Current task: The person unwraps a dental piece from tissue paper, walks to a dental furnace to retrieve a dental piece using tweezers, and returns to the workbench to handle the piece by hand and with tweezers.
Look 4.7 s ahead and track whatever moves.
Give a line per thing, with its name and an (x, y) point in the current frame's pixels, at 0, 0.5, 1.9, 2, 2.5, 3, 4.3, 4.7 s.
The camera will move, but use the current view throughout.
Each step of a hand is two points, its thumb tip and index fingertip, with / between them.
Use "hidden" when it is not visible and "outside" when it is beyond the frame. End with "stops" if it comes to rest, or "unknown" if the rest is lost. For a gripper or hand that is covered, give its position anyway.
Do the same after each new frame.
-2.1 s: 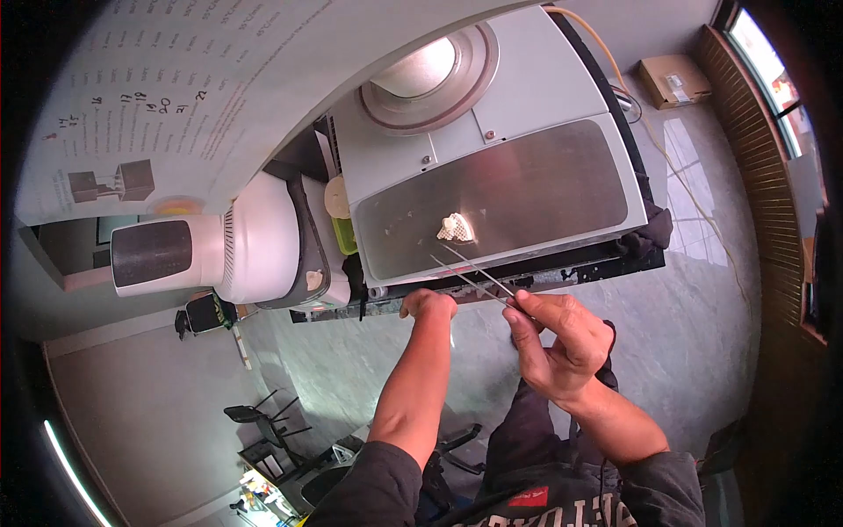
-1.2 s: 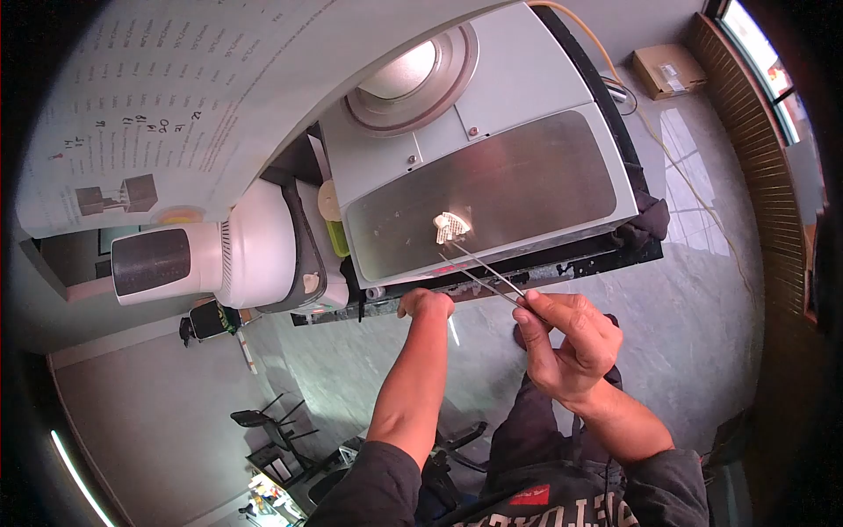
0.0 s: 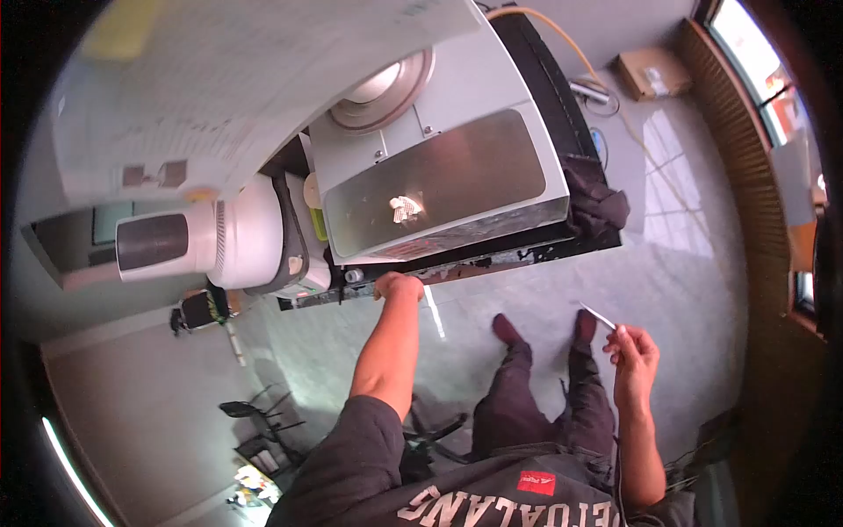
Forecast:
curved metal tweezers: (606, 323) (647, 326) (423, 249) (425, 251) (419, 250) (419, 246) (426, 251) (447, 234)
small dental crown: (399, 203) (399, 203) (399, 203) (399, 203) (399, 203) (399, 203) (392, 202) (427, 188)
left hand: (414, 295)/(403, 292) (395, 277)/(408, 291) unknown
right hand: (622, 328)/(617, 329) (668, 343)/(663, 343) (429, 266)/(419, 282) (430, 266)/(420, 281) (426, 266)/(414, 281) (427, 261)/(416, 279) (427, 271)/(430, 269) (444, 257)/(439, 263)

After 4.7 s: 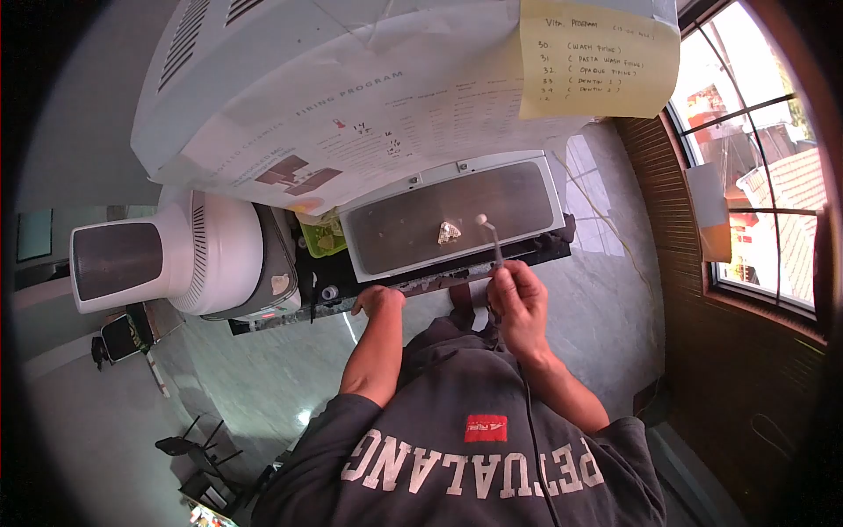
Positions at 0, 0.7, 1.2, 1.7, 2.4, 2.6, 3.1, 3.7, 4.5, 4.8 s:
curved metal tweezers: (499, 256) (529, 245) (533, 245) (527, 252) (502, 264) (500, 268) (518, 254) (504, 262) (518, 256) (532, 249)
small dental crown: (481, 219) (516, 206) (523, 205) (512, 213) (478, 232) (475, 236) (497, 222) (478, 234) (497, 223) (515, 214)
right hand: (500, 273)/(490, 277) (526, 263)/(514, 273) (535, 260)/(523, 272) (527, 267)/(519, 280) (519, 271)/(512, 282) (507, 281)/(500, 293) (524, 272)/(517, 284) (511, 282)/(506, 294) (525, 272)/(518, 285) (531, 270)/(522, 283)

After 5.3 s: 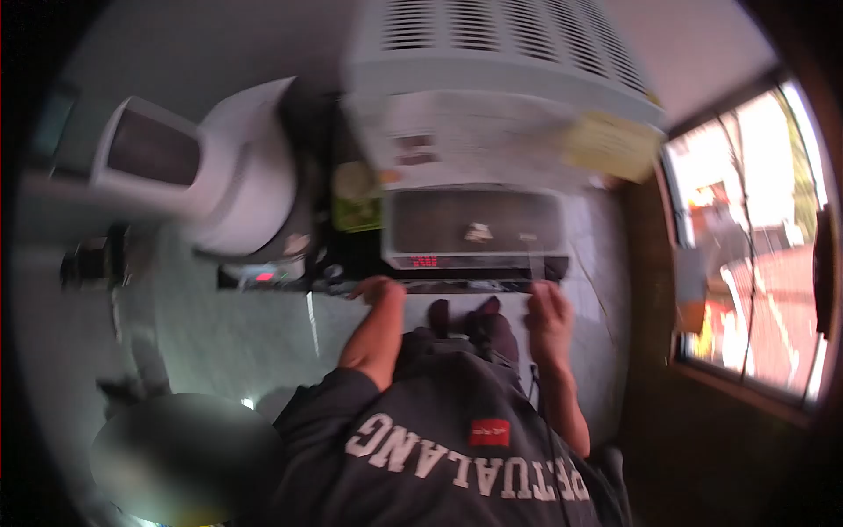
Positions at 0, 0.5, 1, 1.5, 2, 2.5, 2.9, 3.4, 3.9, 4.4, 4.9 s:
curved metal tweezers: (537, 267) (520, 273) (525, 263) (535, 257) (541, 260) (548, 262) (537, 267) (543, 250) (536, 249) (525, 275) (528, 272)
small dental crown: (527, 236) (509, 240) (514, 229) (524, 224) (528, 229) (532, 227) (518, 241) (524, 222) (514, 235) (503, 248) (506, 245)
left hand: (379, 274)/(380, 289) (351, 296)/(377, 287) (350, 296)/(376, 287) (348, 294)/(373, 285) (364, 391)/(367, 394) (408, 401)/(410, 402) (407, 398)/(409, 398) (403, 402)/(407, 404) (409, 404)/(412, 407) (403, 403)/(407, 401) (398, 393)/(401, 391)
right hand: (539, 283)/(534, 292) (525, 285)/(520, 295) (530, 278)/(523, 288) (537, 271)/(532, 279) (546, 272)/(543, 281) (554, 270)/(551, 279) (544, 279)/(543, 291) (542, 282)/(539, 256) (514, 272)/(509, 263) (537, 286)/(533, 298) (537, 282)/(532, 295)

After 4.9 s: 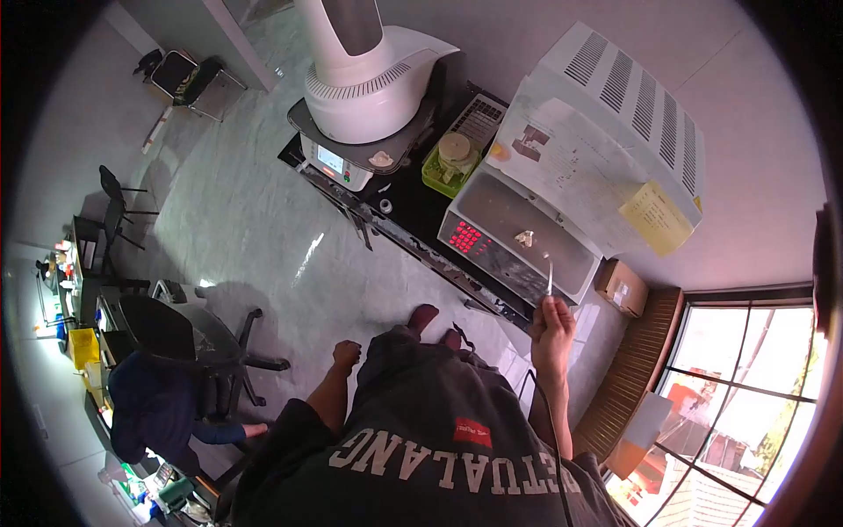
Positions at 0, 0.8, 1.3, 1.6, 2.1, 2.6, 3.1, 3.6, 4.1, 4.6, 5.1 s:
curved metal tweezers: (549, 286) (545, 288) (555, 286) (555, 286) (566, 283) (562, 283) (559, 283) (575, 286) (549, 289) (559, 288) (581, 291)
small dental crown: (545, 256) (541, 257) (553, 257) (554, 256) (567, 256) (561, 253) (558, 254) (577, 258) (547, 258) (561, 259) (584, 264)
crumpled white tissue: hidden hidden hidden hidden (408, 310) (534, 485) (562, 448) (473, 317) hidden hidden hidden
left hand: (357, 346)/(360, 346) (360, 339)/(361, 340) (360, 335)/(362, 337) (360, 333)/(364, 334) (414, 298)/(414, 312) outside/(553, 525) (523, 520)/(644, 490) (481, 316)/(487, 316) (366, 327)/(367, 329) stops
right hand: (551, 298)/(542, 306) (546, 302)/(538, 310) (551, 301)/(544, 309) (555, 300)/(546, 306) (564, 298)/(554, 304) (561, 297)/(551, 303) (558, 297)/(547, 302) (571, 299)/(561, 303) (548, 303)/(536, 310) (555, 301)/(544, 307) (578, 303)/(566, 311)

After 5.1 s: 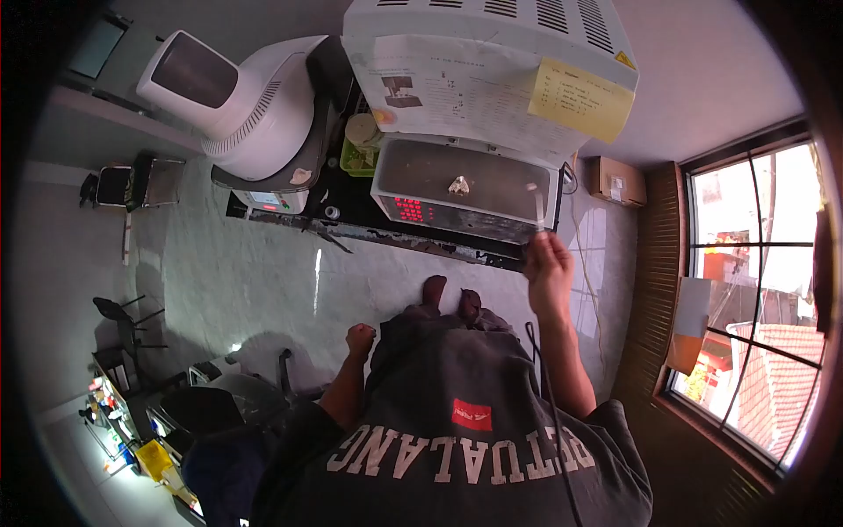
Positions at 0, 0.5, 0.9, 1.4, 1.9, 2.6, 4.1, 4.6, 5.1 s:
curved metal tweezers: (540, 217) (475, 234) (351, 244) (205, 257) (153, 249) (103, 267) (92, 374) (104, 397) (106, 402)
small dental crown: (531, 186) (449, 210) (324, 229) (190, 246) hidden hidden (92, 377) (97, 388) (102, 399)
left hand: (372, 331)/(373, 332) (370, 337)/(372, 337) (352, 376)/(355, 376) (277, 381)/(280, 378) (232, 345)/(235, 344) (191, 345)/(195, 343) (119, 409)/(119, 410) stops
right hand: (542, 232)/(532, 245) (487, 244)/(483, 259) (364, 255)/(365, 269) (211, 268)/(213, 277) (155, 251)/(156, 257) (105, 269)/(106, 270) (94, 373)/(94, 374) (103, 394)/(103, 394) (104, 400)/(105, 399)

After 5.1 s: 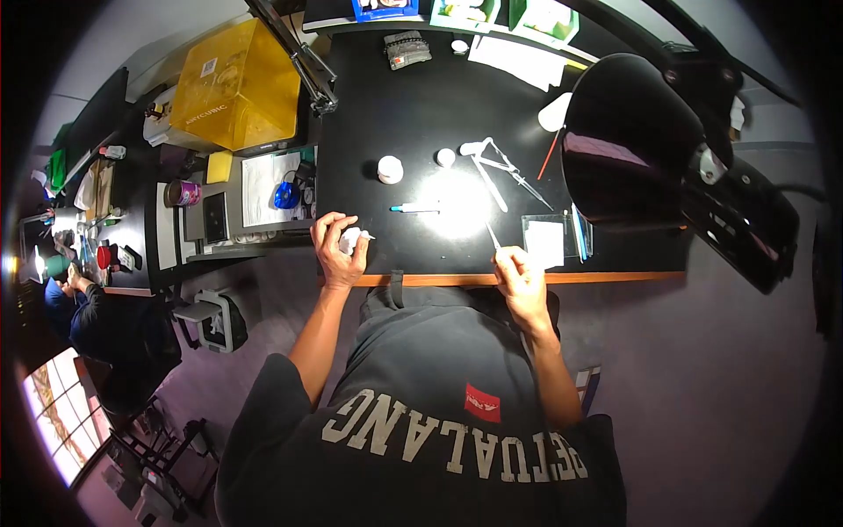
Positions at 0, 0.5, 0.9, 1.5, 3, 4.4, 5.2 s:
curved metal tweezers: (497, 242) (488, 240) (479, 245) (482, 241) (474, 245) (472, 249) (487, 248)
small dental crown: (488, 282) (467, 213) (452, 222) (469, 213) (449, 217) (447, 223) (465, 226)
left hand: (365, 235)/(355, 220) (421, 212)/(422, 205) (425, 225)/(427, 211) (421, 207)/(421, 203) (438, 216)/(444, 209) (435, 231)/(442, 209) (368, 242)/(356, 224)
right hand: (498, 256)/(493, 264) (493, 258)/(487, 263) (486, 261)/(481, 262) (493, 257)/(482, 269) (482, 263)/(475, 272) (480, 268)/(472, 276) (493, 259)/(490, 268)

